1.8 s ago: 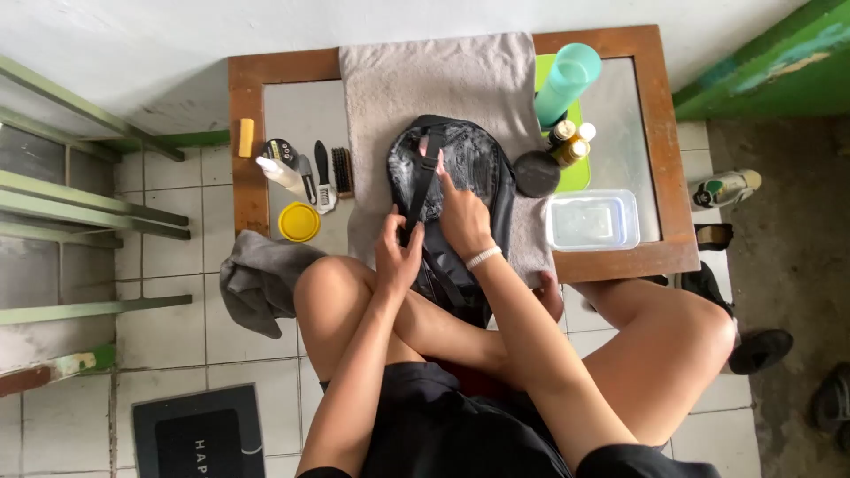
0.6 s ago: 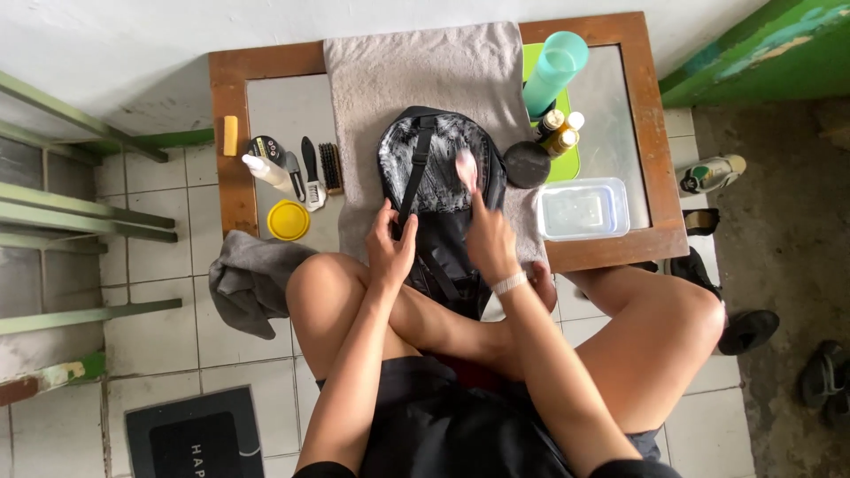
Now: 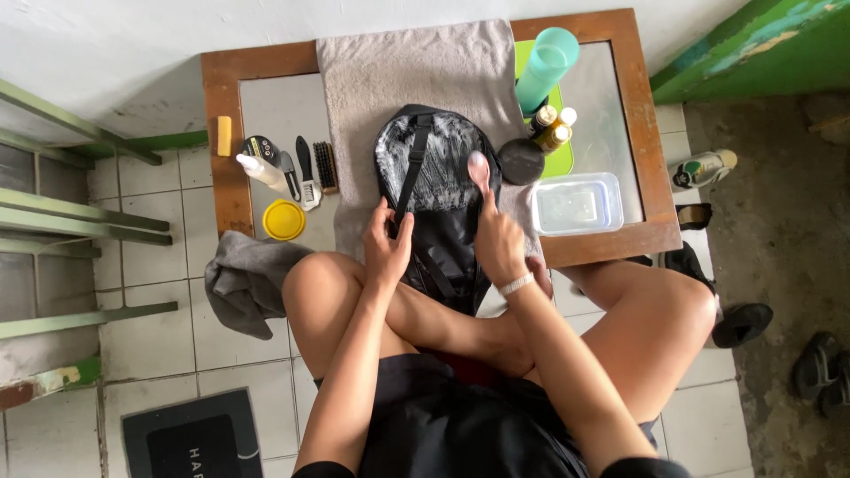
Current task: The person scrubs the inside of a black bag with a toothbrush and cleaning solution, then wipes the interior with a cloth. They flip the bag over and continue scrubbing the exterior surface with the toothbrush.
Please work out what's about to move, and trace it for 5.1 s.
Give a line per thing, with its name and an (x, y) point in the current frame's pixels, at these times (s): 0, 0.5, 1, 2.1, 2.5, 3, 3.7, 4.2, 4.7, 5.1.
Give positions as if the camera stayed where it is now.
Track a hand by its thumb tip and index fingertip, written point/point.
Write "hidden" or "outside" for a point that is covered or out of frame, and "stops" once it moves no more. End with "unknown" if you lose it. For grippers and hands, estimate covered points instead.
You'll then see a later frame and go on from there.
pink toothbrush: (485, 187) (477, 187) (460, 176) (428, 178) (420, 181) (418, 180) (424, 145) (451, 151) (459, 142) (470, 164)
left hand: (410, 215)/(398, 221) (411, 213)/(400, 220) (412, 213)/(401, 218) (414, 217)/(405, 220) (416, 216)/(407, 222) (413, 216)/(401, 209) (411, 219)/(403, 223) (412, 219)/(390, 201) (413, 218)/(403, 210) (411, 217)/(404, 218)
right hand: (492, 220)/(491, 192) (484, 219)/(482, 186) (469, 207)/(462, 175) (437, 215)/(431, 176) (425, 215)/(419, 180) (431, 205)/(417, 180) (439, 181)/(428, 151) (459, 173)/(451, 155) (465, 161)/(460, 148) (478, 185)/(471, 171)

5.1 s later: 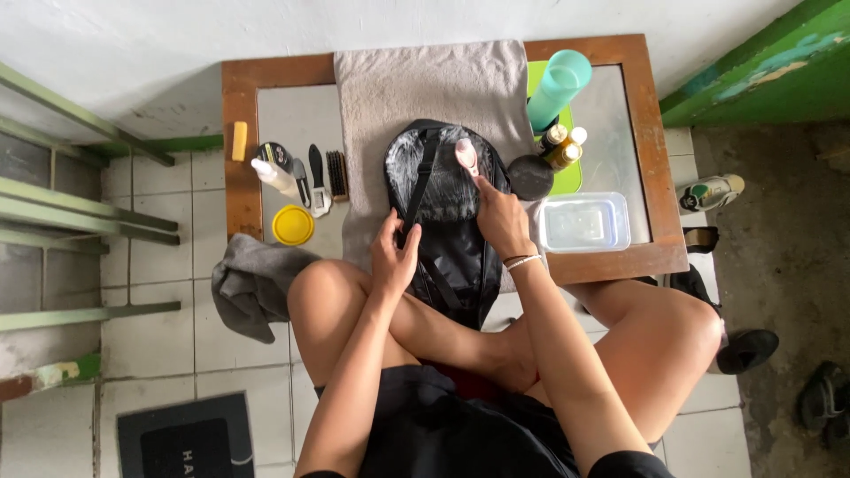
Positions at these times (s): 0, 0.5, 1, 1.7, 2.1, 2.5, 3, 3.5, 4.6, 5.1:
pink toothbrush: (475, 175) (493, 195) (497, 196) (480, 204) (452, 197) (479, 209) (483, 210) (467, 225) (466, 227) (459, 190)
right hand: (482, 196)/(477, 183) (496, 212)/(489, 197) (506, 225)/(500, 201) (493, 229)/(479, 203) (462, 225)/(453, 195) (489, 240)/(481, 213) (492, 239)/(487, 210) (487, 256)/(470, 222) (486, 258)/(466, 227) (474, 221)/(460, 189)

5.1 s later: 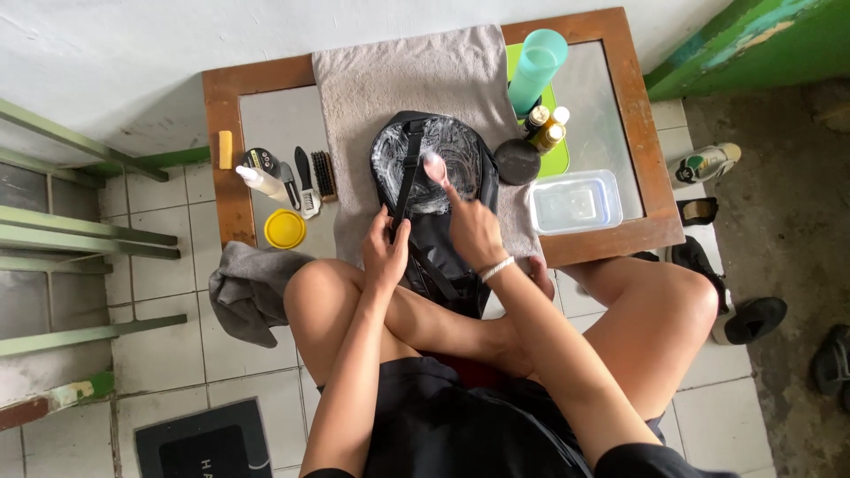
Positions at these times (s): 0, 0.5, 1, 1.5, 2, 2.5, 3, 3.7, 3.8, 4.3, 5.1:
pink toothbrush: (446, 185) (415, 193) (469, 171) (429, 180) (456, 223) (457, 165) (420, 168) (467, 203) (476, 186) (445, 196) (461, 209)
left hand: (405, 223)/(399, 223) (404, 220)/(395, 215) (410, 221)/(392, 206) (408, 222)/(401, 222) (406, 223)/(401, 227) (407, 221)/(394, 211) (408, 222)/(402, 225) stops
right hand: (463, 214)/(447, 184) (436, 227)/(417, 194) (481, 204)/(468, 171) (441, 207)/(424, 172) (475, 255)/(459, 227) (469, 193)/(454, 164) (437, 204)/(421, 169) (481, 233)/(469, 202) (487, 215)/(477, 184) (460, 228)/(449, 194) (476, 238)/(464, 210)

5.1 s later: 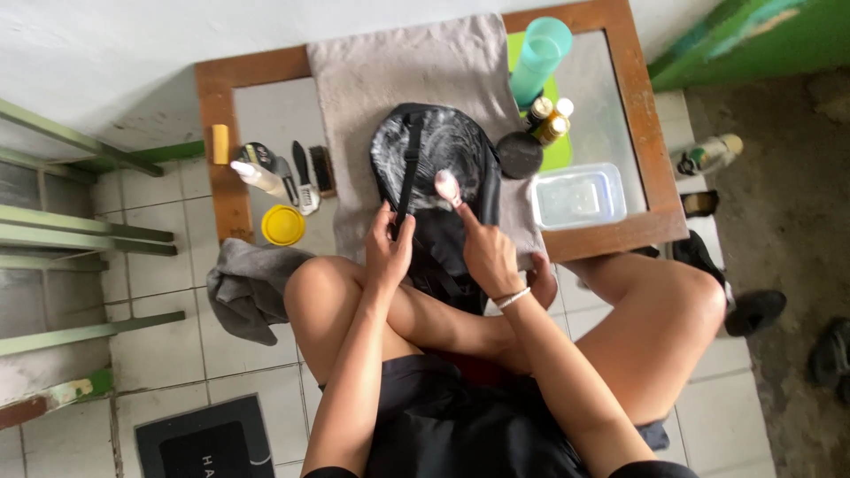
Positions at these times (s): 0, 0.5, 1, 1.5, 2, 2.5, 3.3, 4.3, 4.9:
pink toothbrush: (458, 204) (445, 182) (443, 171) (464, 191) (488, 208) (585, 54) (606, 31) (568, 71) (564, 85)
black bag: (436, 203) (440, 203) (441, 204) (434, 204) (437, 208) (432, 207) (437, 205) (436, 212) (439, 223)
left hand: (411, 219)/(403, 225) (414, 216)/(395, 204) (413, 217)/(400, 205) (410, 215)/(389, 201) (409, 218)/(399, 219) (405, 222)/(396, 224) (412, 223)/(398, 223) (406, 222)/(397, 226) (404, 232)/(395, 235)
right hand: (474, 233)/(462, 205) (458, 203)/(443, 183) (449, 185)/(439, 177) (479, 212)/(466, 195) (500, 215)/(486, 209) (603, 58)/(603, 59) (589, 28)/(599, 36) (579, 78)/(578, 76) (576, 104)/(569, 90)

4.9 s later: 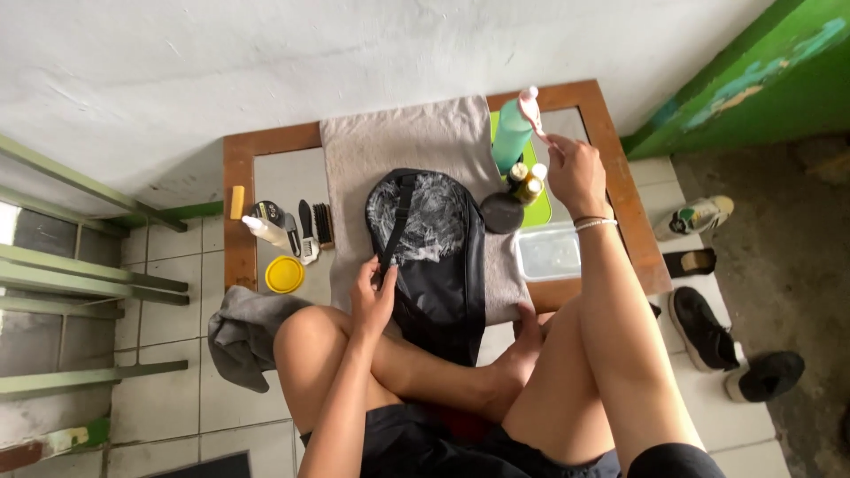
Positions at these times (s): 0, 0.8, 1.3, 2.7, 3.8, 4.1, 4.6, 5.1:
pink toothbrush: (542, 134) (455, 214) (441, 221) (424, 240) (471, 228) (464, 243) (455, 255) (469, 217)
left hand: (395, 267)/(387, 270) (385, 255)/(376, 255) stops
right hand: (554, 150)/(547, 138) (466, 228)/(464, 224) (454, 235)/(452, 232) (440, 247)/(433, 243) (484, 243)/(473, 235) (484, 255)/(471, 248) (477, 266)/(457, 256) (478, 224)/(479, 224)

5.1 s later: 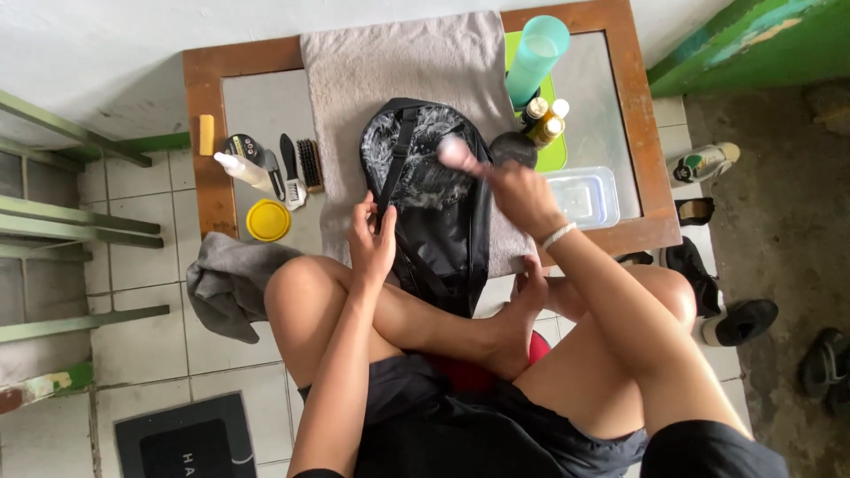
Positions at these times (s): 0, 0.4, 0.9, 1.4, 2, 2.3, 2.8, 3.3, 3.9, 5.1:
pink toothbrush: (478, 169) (463, 175) (452, 148) (415, 157) (404, 191) (403, 184) (402, 190) (400, 195) (411, 216) (437, 200)
left hand: (393, 205)/(382, 208) (394, 209)/(382, 212) (392, 210)/(381, 212) (397, 213)/(386, 215) (400, 210)/(387, 212) (405, 210)/(389, 212) (403, 217)/(396, 219) (403, 220)/(398, 219) (379, 213)/(374, 193) (389, 206)/(392, 205)
right hand: (488, 177)/(488, 177) (480, 189)/(470, 185) (464, 160)/(465, 160) (434, 171)/(419, 161) (423, 197)/(411, 192) (415, 198)/(405, 192) (417, 201)/(418, 209) (415, 208)/(407, 209) (432, 228)/(419, 225) (458, 210)/(438, 199)

